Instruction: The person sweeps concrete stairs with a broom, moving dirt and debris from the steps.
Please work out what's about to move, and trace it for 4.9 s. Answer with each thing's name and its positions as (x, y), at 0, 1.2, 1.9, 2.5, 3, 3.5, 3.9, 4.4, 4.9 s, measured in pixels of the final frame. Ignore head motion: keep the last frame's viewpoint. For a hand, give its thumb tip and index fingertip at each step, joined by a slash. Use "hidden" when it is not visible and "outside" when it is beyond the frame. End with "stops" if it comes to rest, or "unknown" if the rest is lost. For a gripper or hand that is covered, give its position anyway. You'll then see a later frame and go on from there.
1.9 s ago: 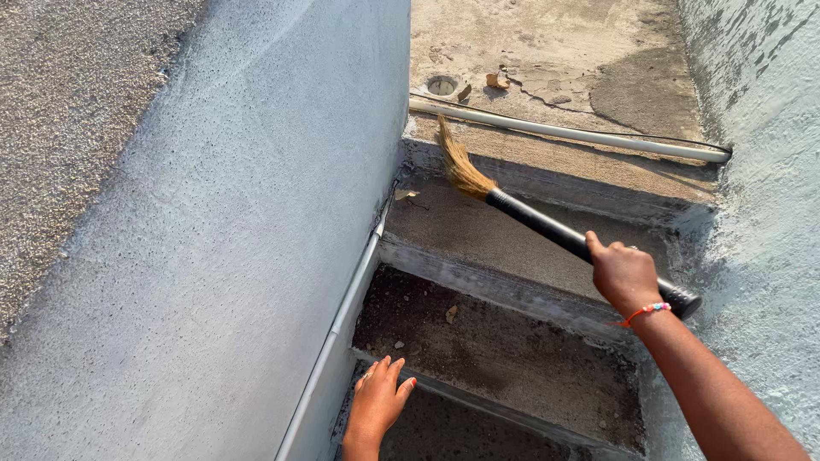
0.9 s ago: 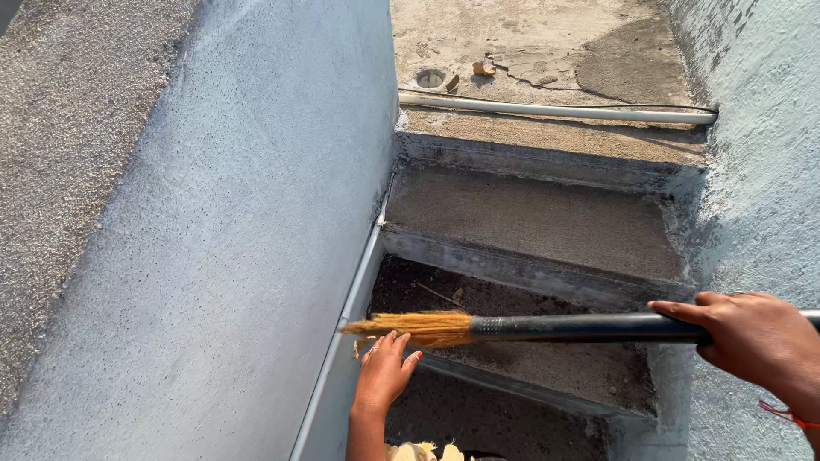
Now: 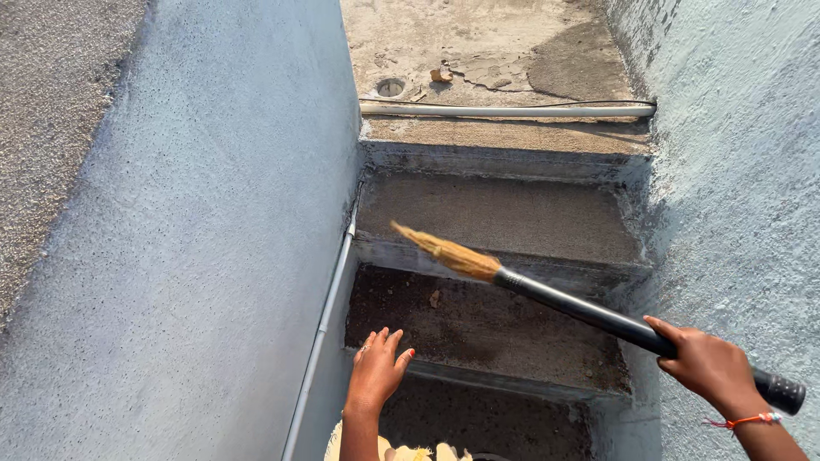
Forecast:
grass broom with black handle: (589, 314) (609, 335) (460, 279) (629, 365) (474, 371) (522, 357) (516, 338) (514, 326) (548, 366)
left hand: (410, 352)/(396, 331) (429, 347)/(415, 326) (383, 370)/(368, 351) (443, 346)/(433, 321) (404, 341)/(392, 310) (384, 367)/(360, 332) (495, 387)/(477, 350) (534, 390)/(521, 355) (546, 406)/(529, 368)
right hand: (666, 361)/(649, 319) (582, 379)/(592, 371) (481, 341)/(489, 299) (603, 428)/(613, 421) outside/(520, 422) (565, 435)/(566, 396) (560, 397)/(556, 363) (563, 380)/(570, 376) (595, 412)/(593, 399)

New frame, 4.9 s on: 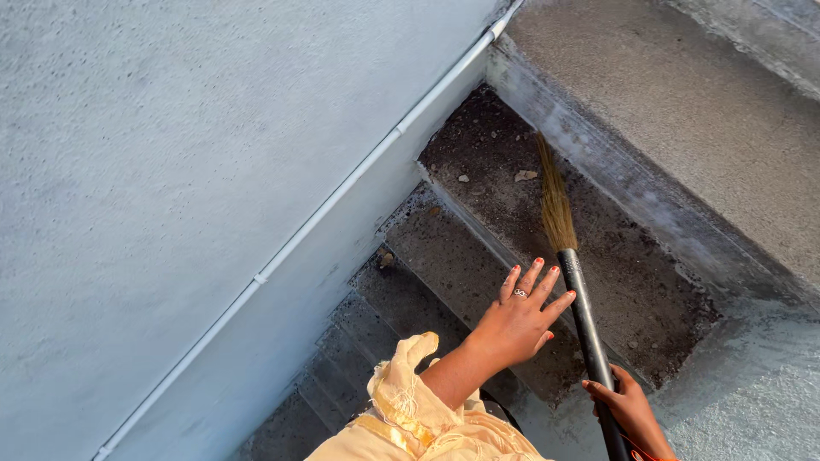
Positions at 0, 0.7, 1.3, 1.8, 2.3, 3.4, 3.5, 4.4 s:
grass broom with black handle: (583, 311) (555, 306) (525, 383) (503, 441) outside (476, 408) (447, 378) (343, 257)
left hand: (550, 336)/(572, 292) (544, 302)/(574, 269) (432, 287)/(453, 250) (394, 307)/(415, 265) (359, 309)/(376, 267) (310, 283)/(324, 241) (302, 281)/(314, 238) (253, 269)/(263, 224)
right hand: (586, 382)/(595, 373) (530, 384)/(542, 368) outside/(494, 460) outside outside (414, 450)/(471, 447) (391, 432)/(447, 417) (304, 304)/(338, 282)

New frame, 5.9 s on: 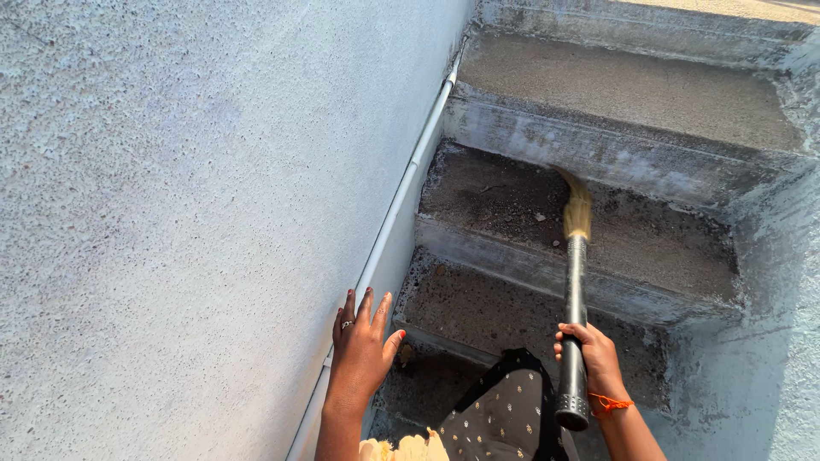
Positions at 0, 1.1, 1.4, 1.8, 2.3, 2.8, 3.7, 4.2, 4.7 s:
grass broom with black handle: (577, 288) (540, 325) (551, 330) (720, 371) (615, 368) (684, 364) (675, 362) (550, 392) (683, 361)
small dry tan leaf: (525, 184) (525, 184) (525, 184) (525, 184) (589, 213) (716, 223) (472, 166) stops
left hand: (402, 335)/(386, 295) (475, 344)/(466, 303) (473, 344)/(464, 303) (477, 350)/(468, 309) (487, 358)/(480, 315) (488, 360)/(481, 317) (475, 360)/(467, 317) (474, 357)/(465, 315) (485, 356)/(477, 314)
right hand: (567, 326)/(562, 326) (541, 392)/(545, 364) (558, 393)/(556, 369) (690, 440)/(736, 420) outside/(648, 417) (659, 425)/(700, 391) (646, 424)/(690, 386) outside/(607, 424) (645, 414)/(677, 407)

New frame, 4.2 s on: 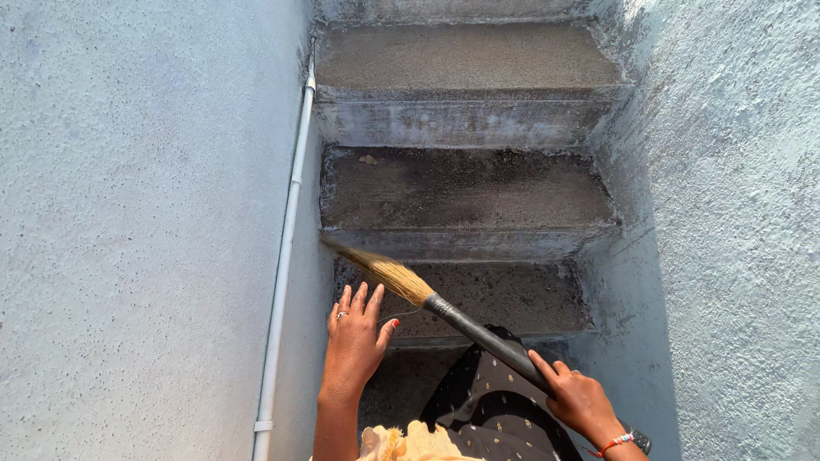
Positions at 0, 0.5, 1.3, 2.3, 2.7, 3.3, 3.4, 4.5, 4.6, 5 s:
grass broom with black handle: (482, 337) (584, 277) (557, 279) (600, 269) (558, 274) (619, 275) (629, 254) (622, 257) (616, 252) (507, 280)
left hand: (395, 321)/(378, 287) (405, 318)/(390, 283) (411, 317)/(396, 285) (384, 335)/(369, 303) (387, 332)/(370, 300) (416, 323)/(399, 296) (421, 326)/(406, 297) (430, 333)/(416, 305) (431, 332)/(417, 304) (437, 321)/(424, 291)
right hand: (555, 398)/(533, 347) (566, 331)/(591, 317) (573, 342)/(582, 294) (588, 322)/(609, 301) (567, 338)/(582, 287) (613, 330)/(641, 287) (616, 309)/(644, 278) (620, 322)/(646, 277) (610, 303)/(635, 271) (542, 353)/(542, 299)

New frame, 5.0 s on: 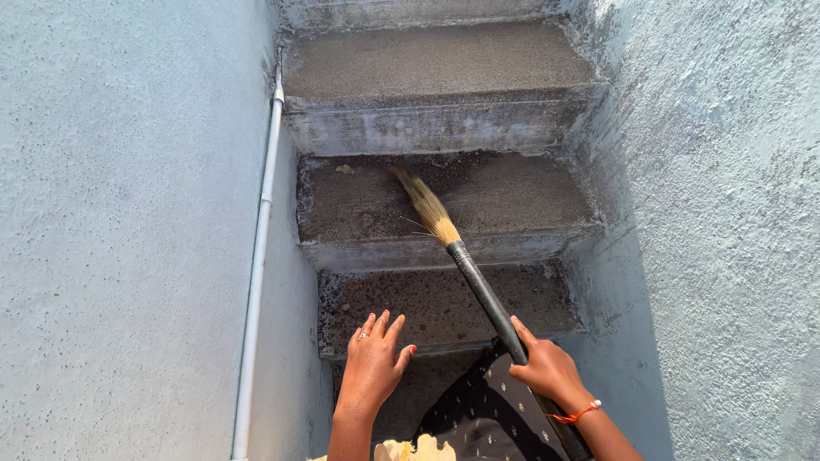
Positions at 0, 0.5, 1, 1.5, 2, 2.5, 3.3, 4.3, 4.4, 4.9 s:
grass broom with black handle: (487, 298) (583, 317) (602, 310) (422, 325) (498, 286) (449, 263) (486, 248) (451, 269) (491, 262) (418, 299)
small dry tan leaf: (345, 169) (345, 169) (345, 169) (345, 169) hidden hidden (441, 162) hidden hidden hidden
left hand: (412, 348)/(399, 317) (397, 344)/(384, 313) (396, 349)/(381, 317) (374, 353)/(358, 323) (353, 354)/(336, 326) (347, 357)/(331, 330) (354, 361)/(338, 334) (361, 353)/(346, 327) stops
right hand: (524, 373)/(523, 317) (597, 399)/(613, 348) (596, 381)/(623, 340) (464, 404)/(460, 344) (515, 351)/(520, 307) (450, 314)/(463, 292) (514, 280)/(509, 286) (475, 326)/(478, 277) (503, 326)/(517, 281) (454, 361)/(447, 312)

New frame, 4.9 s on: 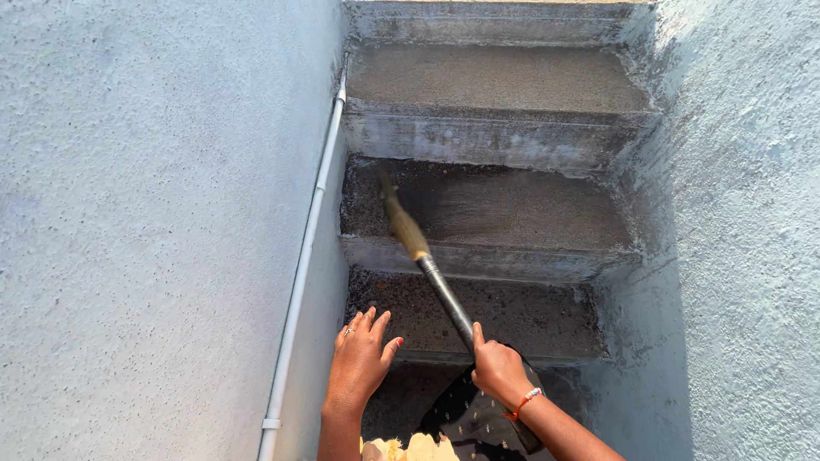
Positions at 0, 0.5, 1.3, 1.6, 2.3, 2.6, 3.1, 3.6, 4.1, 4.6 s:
grass broom with black handle: (451, 303) (546, 307) (623, 324) (530, 332) (621, 321) (507, 330) (560, 300) (534, 275) (510, 257) (507, 207)
small dry tan leaf: hidden (475, 187) (551, 191) (586, 193) (586, 193) (373, 228) hidden hidden hidden hidden
left hand: (400, 340)/(385, 313) (405, 346)/(390, 318) (408, 350)/(395, 322) (409, 348)/(394, 320) (410, 348)/(398, 321) (409, 347)/(395, 318) (405, 350)/(391, 321) (388, 358)/(373, 331) (382, 358)/(365, 332) (391, 341)/(374, 318)
right hand: (482, 369)/(479, 320) (573, 373)/(578, 339) (647, 395)/(663, 365) (570, 410)/(571, 373) (611, 382)/(642, 350) (554, 413)/(557, 364) (553, 363)/(579, 331) (557, 342)/(564, 294) (565, 284)/(540, 260) (553, 231)/(540, 212)

